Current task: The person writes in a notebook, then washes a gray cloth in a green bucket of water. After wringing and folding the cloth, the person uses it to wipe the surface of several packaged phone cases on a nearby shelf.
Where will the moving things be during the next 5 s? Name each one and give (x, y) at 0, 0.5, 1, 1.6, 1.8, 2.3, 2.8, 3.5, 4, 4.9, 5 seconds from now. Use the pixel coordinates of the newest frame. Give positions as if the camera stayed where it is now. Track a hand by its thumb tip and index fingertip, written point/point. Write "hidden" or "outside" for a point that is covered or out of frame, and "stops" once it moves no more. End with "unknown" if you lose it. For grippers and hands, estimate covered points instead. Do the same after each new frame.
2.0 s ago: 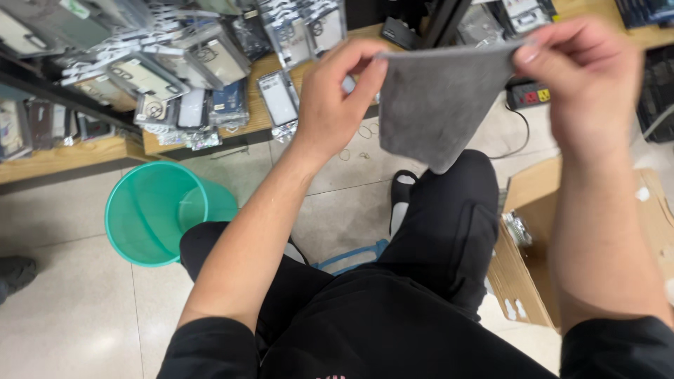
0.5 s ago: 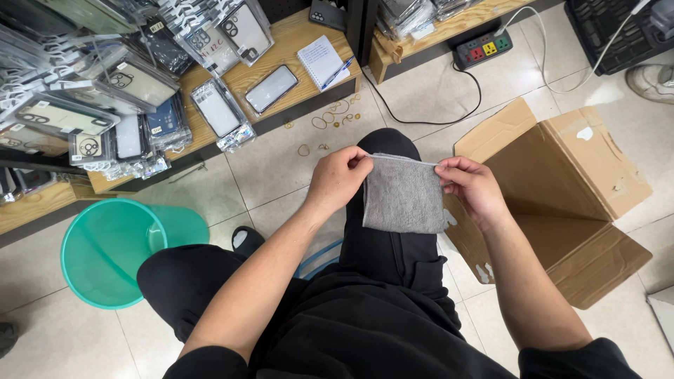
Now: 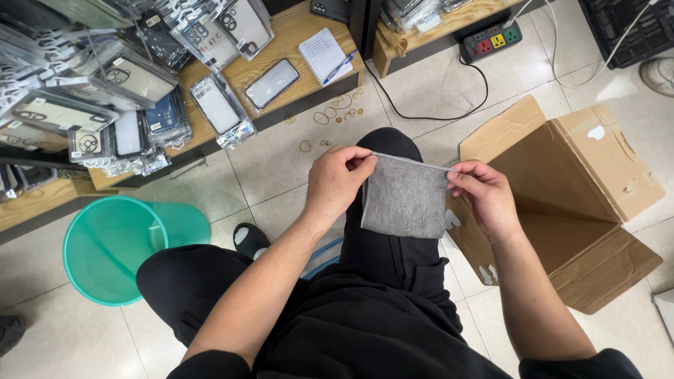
gray cloth: (405, 197) (406, 197) (408, 197) (401, 199) (402, 198) (402, 199) (396, 186) (400, 134) (393, 239) (399, 188) (396, 170)
left hand: (375, 164)/(376, 161) (380, 168)/(375, 162) (383, 166)/(376, 161) (369, 173)/(364, 167) (371, 174)/(364, 170) (374, 175)/(362, 176) (360, 172)/(351, 164) (345, 146)/(350, 139) (359, 278)/(366, 273) (349, 165)/(347, 157) (348, 151)/(345, 144)
right hand: (452, 179)/(453, 176) (453, 175)/(455, 172) (454, 174)/(456, 171) (443, 174)/(446, 170) (441, 175)/(443, 169) (431, 179)/(429, 171) (457, 171)/(454, 162) (461, 138)/(455, 126) (441, 278)/(434, 274) (446, 163)/(451, 160) (435, 149)/(438, 144)

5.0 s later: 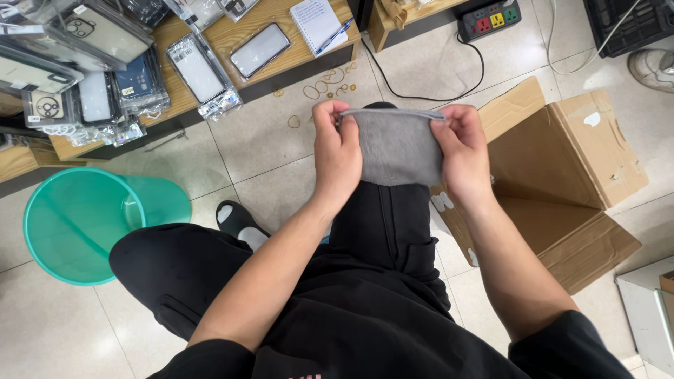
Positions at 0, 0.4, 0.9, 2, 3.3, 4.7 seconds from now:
gray cloth: (397, 146) (399, 217) (386, 221) (335, 194) (277, 157) (284, 138)
left hand: (348, 124)/(345, 116) (357, 231)/(354, 220) (345, 223)/(339, 216) (331, 186)/(330, 170) (328, 166)/(259, 122) (253, 100)/(270, 107)
right hand: (439, 126)/(442, 120) (447, 238)/(450, 224) (430, 213)/(432, 207) (348, 174)/(354, 129) (320, 116)/(275, 124) (303, 122)/(290, 82)

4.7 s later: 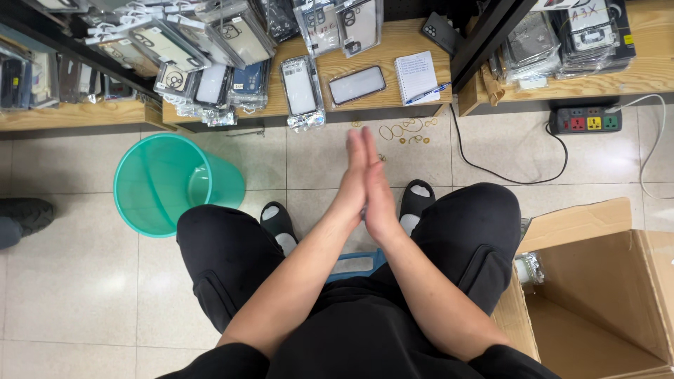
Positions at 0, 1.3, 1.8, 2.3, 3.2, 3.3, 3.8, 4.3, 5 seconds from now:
gray cloth: (364, 177) (480, 81) (433, 88) (314, 171) (326, 186) (324, 148) (249, 238) (271, 178) (290, 157)
purple star-patterned phone case in clear bag: (357, 85) (364, 103) (356, 158) (290, 212) (286, 177) (289, 179) (286, 173) (297, 174) (275, 192)
left hand: (352, 137)/(357, 142) (370, 116)/(355, 99) (346, 148)/(355, 153) (278, 181)/(308, 178) (267, 173)/(293, 161) (268, 173)/(297, 164) (242, 174)/(273, 157) (246, 165)/(293, 149) (218, 163)/(283, 142)
right hand: (394, 173)/(389, 132) (554, 63)/(490, 51) (449, 112)/(441, 44) (335, 202)/(294, 168) (331, 196)/(323, 157) (328, 168)/(320, 124) (260, 258)/(242, 232) (263, 195)/(256, 161) (283, 163)/(275, 131)

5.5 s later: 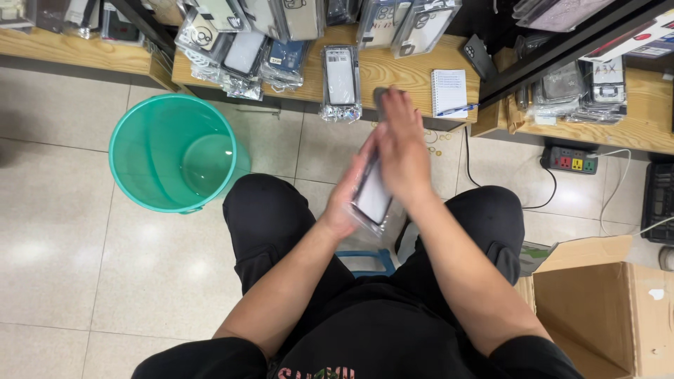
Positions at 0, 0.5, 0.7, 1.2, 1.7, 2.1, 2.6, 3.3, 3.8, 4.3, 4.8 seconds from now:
gray cloth: (385, 118) (441, 133) (360, 169) (396, 118) (420, 138) (422, 156) (385, 167) (435, 148) (425, 263) (408, 201) (439, 190)
purple star-patterned phone case in clear bag: (376, 184) (375, 167) (380, 146) (396, 181) (399, 208) (406, 203) (396, 202) (383, 201) (356, 187) (364, 210) (354, 192)
left hand: (360, 156)/(381, 129) (355, 175)/(372, 161) (334, 155)/(379, 158) (396, 203)/(389, 150) (400, 201)/(398, 169) (422, 214)/(408, 160) (392, 203)/(393, 171) (376, 165)/(378, 170) (349, 152)/(344, 164) (372, 173)/(390, 179) (366, 177)/(382, 183)
right hand: (383, 131)/(386, 100) (469, 129)/(460, 106) (340, 215)/(348, 171) (415, 97)/(402, 94) (465, 127)/(438, 108) (461, 152)/(443, 136) (369, 192)/(378, 155) (460, 167)/(446, 120) (456, 252)/(402, 240) (453, 197)/(417, 177) (488, 190)/(457, 170)

